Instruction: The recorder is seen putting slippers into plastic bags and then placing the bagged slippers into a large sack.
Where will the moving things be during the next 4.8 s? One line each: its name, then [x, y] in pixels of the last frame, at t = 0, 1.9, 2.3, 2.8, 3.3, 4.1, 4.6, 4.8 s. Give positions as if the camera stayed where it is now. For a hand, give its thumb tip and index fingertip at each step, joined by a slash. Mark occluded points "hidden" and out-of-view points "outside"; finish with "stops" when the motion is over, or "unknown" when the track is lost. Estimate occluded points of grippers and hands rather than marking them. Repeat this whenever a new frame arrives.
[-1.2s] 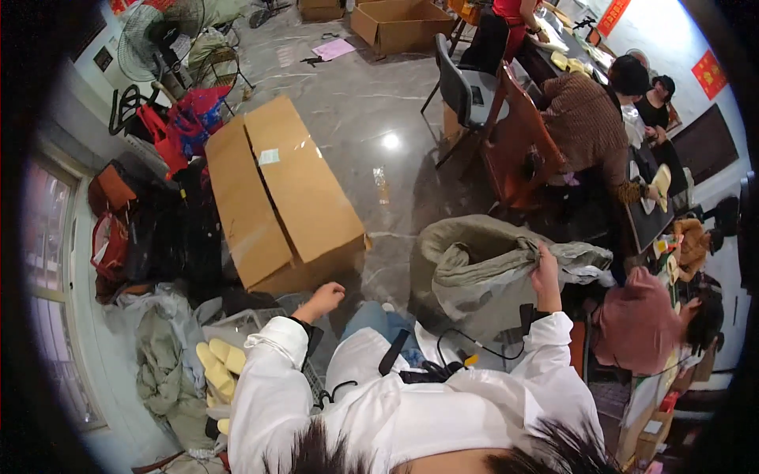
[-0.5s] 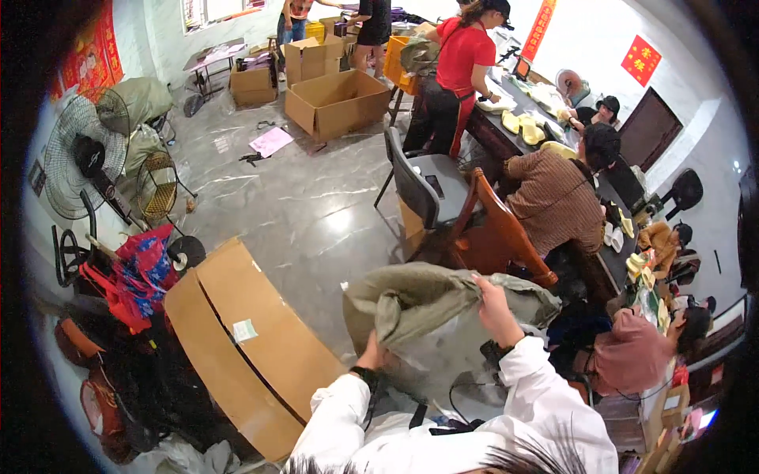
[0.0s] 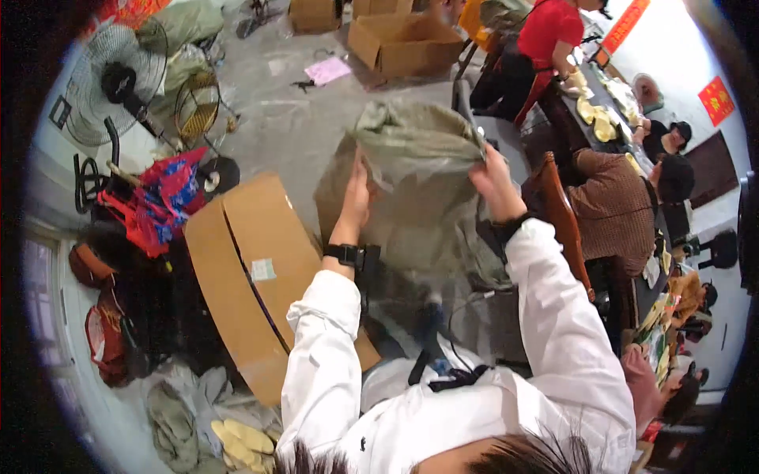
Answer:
green woven sack: [415, 190] [371, 54] [397, 29] [444, 20] [456, 21] [461, 29] [456, 19] [455, 24]
left hand: [367, 167]/[369, 159] [367, 144]/[358, 133] [372, 87]/[376, 93] [420, 78]/[423, 70] [428, 62]/[430, 64] [441, 31]/[444, 37] [451, 21]/[453, 24] [451, 30]/[451, 34]
right hand: [485, 144]/[474, 139] [384, 35]/[389, 48] [388, 2]/[389, 12] outside outside/[454, 1] [451, 28]/[447, 33] [448, 19]/[440, 20] [456, 13]/[457, 16]

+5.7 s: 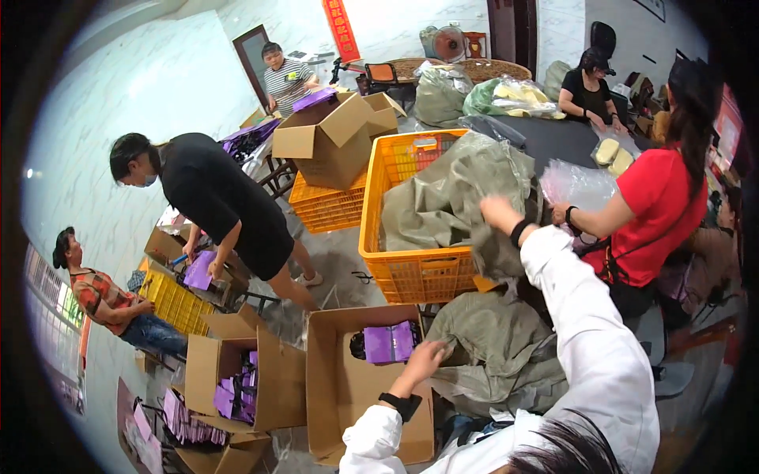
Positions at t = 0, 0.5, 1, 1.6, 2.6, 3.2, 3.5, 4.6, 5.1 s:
green woven sack with orange tag: [465, 198] [452, 157] [517, 162] [487, 188] [393, 148] [454, 96] [473, 105] [399, 173] [408, 175]
left hand: [442, 352]/[442, 344] [432, 254]/[390, 231] [416, 168]/[421, 162] [448, 134]/[449, 109] [364, 218]/[358, 211] [338, 166]/[313, 146] [324, 110]/[305, 91] [330, 170]/[327, 158] [321, 197]/[319, 182]
right hand: [485, 209]/[485, 208] [486, 78]/[479, 58] [579, 114]/[574, 93] [426, 168]/[443, 137] [451, 58]/[432, 39] [516, 116]/[497, 102] [546, 141]/[529, 129] [478, 143]/[486, 136] [441, 235]/[447, 213]

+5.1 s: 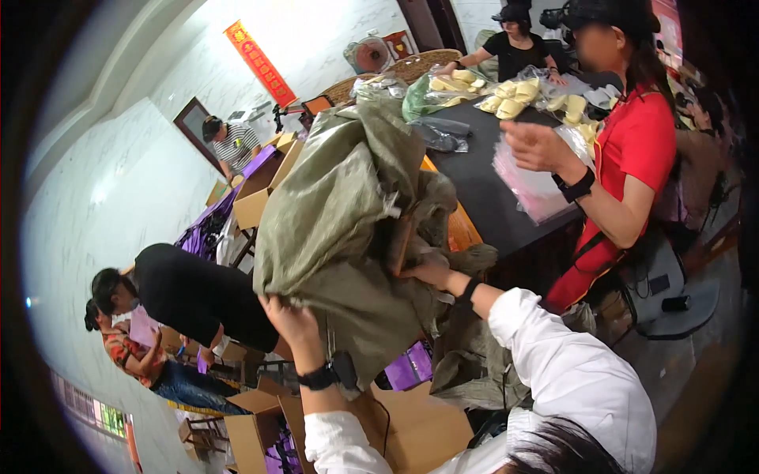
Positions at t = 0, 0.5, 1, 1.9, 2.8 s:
green woven sack with orange tag: [350, 225] [375, 206] [454, 204] [446, 184] [412, 84]
left hand: [269, 288]/[263, 273] [298, 279]/[300, 266] [374, 202]/[374, 188] [408, 148]/[405, 133] [409, 142]/[399, 121]
right hand: [405, 270]/[405, 244] [388, 78]/[379, 58] [474, 135]/[492, 125] [492, 135]/[488, 132] outside

